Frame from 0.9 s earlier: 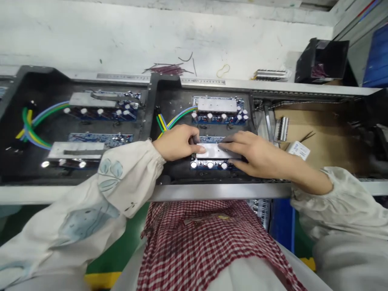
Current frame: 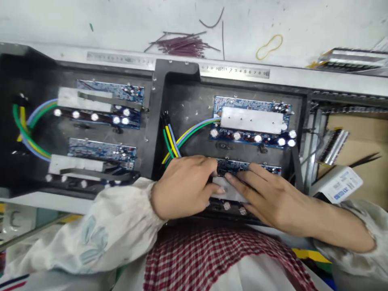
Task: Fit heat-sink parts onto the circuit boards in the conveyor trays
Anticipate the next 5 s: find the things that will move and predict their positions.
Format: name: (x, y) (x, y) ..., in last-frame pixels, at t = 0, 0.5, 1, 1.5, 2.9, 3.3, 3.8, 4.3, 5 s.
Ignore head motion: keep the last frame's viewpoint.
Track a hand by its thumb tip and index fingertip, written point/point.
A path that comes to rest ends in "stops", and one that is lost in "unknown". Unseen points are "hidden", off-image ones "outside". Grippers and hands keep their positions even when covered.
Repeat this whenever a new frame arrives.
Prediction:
left hand: (215, 182)/(210, 178) (214, 183)/(220, 179) (212, 185)/(220, 193) (206, 188)/(219, 195) (199, 193)/(207, 176) (191, 188)/(208, 179) (190, 185)/(206, 177) (192, 184)/(206, 175) (192, 183)/(206, 174)
right hand: (242, 198)/(228, 177) (251, 199)/(234, 181) (280, 223)/(257, 195) (280, 222)/(257, 189) (240, 198)/(231, 173) (222, 199)/(215, 175) (223, 193)/(212, 172) (221, 196)/(209, 173) (219, 197)/(207, 175)

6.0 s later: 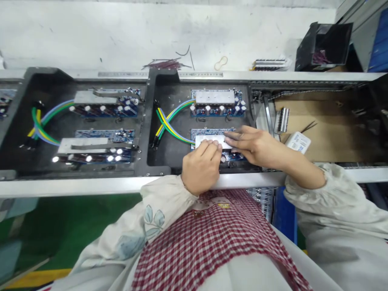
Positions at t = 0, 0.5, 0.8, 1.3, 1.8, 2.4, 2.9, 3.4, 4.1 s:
left hand: (215, 155)/(223, 148) (211, 142)/(205, 135) (211, 147)/(203, 142) (215, 150)/(218, 145) (219, 147)/(222, 142) (221, 145)/(221, 145) stops
right hand: (235, 148)/(222, 142) (232, 149)/(221, 137) (230, 149)/(219, 138) (230, 151)/(218, 138) (245, 130)/(234, 134) (243, 132)/(231, 139) stops

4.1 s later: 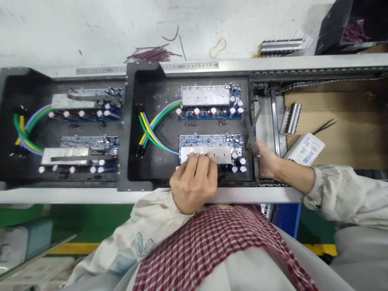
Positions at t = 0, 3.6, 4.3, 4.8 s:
left hand: (210, 159)/(212, 162) (182, 136)/(184, 137) (199, 173)/(200, 166) (191, 146)/(192, 145)
right hand: (241, 136)/(225, 146) (244, 151)/(242, 154) (251, 129)/(258, 115) (238, 149)/(231, 140)

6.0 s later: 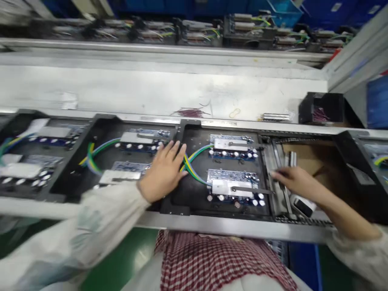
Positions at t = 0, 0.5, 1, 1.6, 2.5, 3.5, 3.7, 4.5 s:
black tray with two circuit boards: (219, 171) (209, 166) (170, 174) (117, 168) (171, 167) stops
black tray with two circuit boards: (121, 164) (134, 162) (81, 162) (34, 154) stops
left hand: (189, 166)/(195, 148) (177, 183)/(174, 155) (114, 179)/(125, 161) (93, 127)/(97, 128) (180, 102)/(186, 105) (175, 133)/(177, 132) (174, 133)/(176, 132) (172, 133)/(176, 128)

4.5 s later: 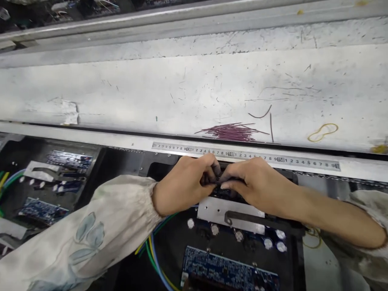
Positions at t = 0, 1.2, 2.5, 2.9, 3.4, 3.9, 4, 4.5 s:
short purple wire: hidden hidden (218, 275) (213, 264) (215, 269) (214, 271) (213, 272) (211, 276)
left hand: (209, 183)/(217, 177) (222, 138)/(221, 135) (209, 273)/(212, 270) (207, 270)/(209, 266) (207, 272)/(208, 271) (204, 264)/(215, 251) (204, 263)/(215, 252) (201, 265)/(215, 258)
right hand: (222, 183)/(222, 188) (229, 190)/(222, 197) (219, 286)/(219, 276) (220, 266)/(219, 262) (222, 270)/(220, 261) (223, 275)/(217, 270) (222, 279)/(217, 274) (221, 280)/(217, 279)

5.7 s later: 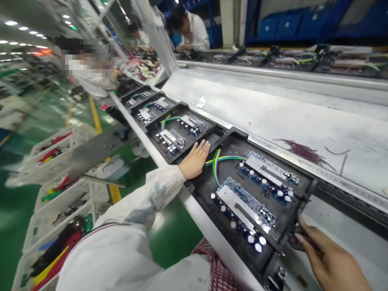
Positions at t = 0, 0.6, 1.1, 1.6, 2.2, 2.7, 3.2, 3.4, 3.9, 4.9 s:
black tray with two circuit boards: (252, 194) (227, 172) (200, 145) stops
black tray with two circuit boards: (181, 132) (173, 131) hidden hidden hidden (211, 124) (211, 124) hidden hidden hidden
black tray with two circuit boards: hidden hidden hidden hidden outside (315, 259) stops
short purple wire: hidden hidden hidden hidden hidden hidden hidden (308, 141) (373, 174) (351, 203)
left hand: (200, 161)/(210, 146) (194, 158)/(194, 141) unknown
right hand: (299, 238)/(292, 222) (256, 205)/(253, 190) (292, 245)/(284, 207) unknown

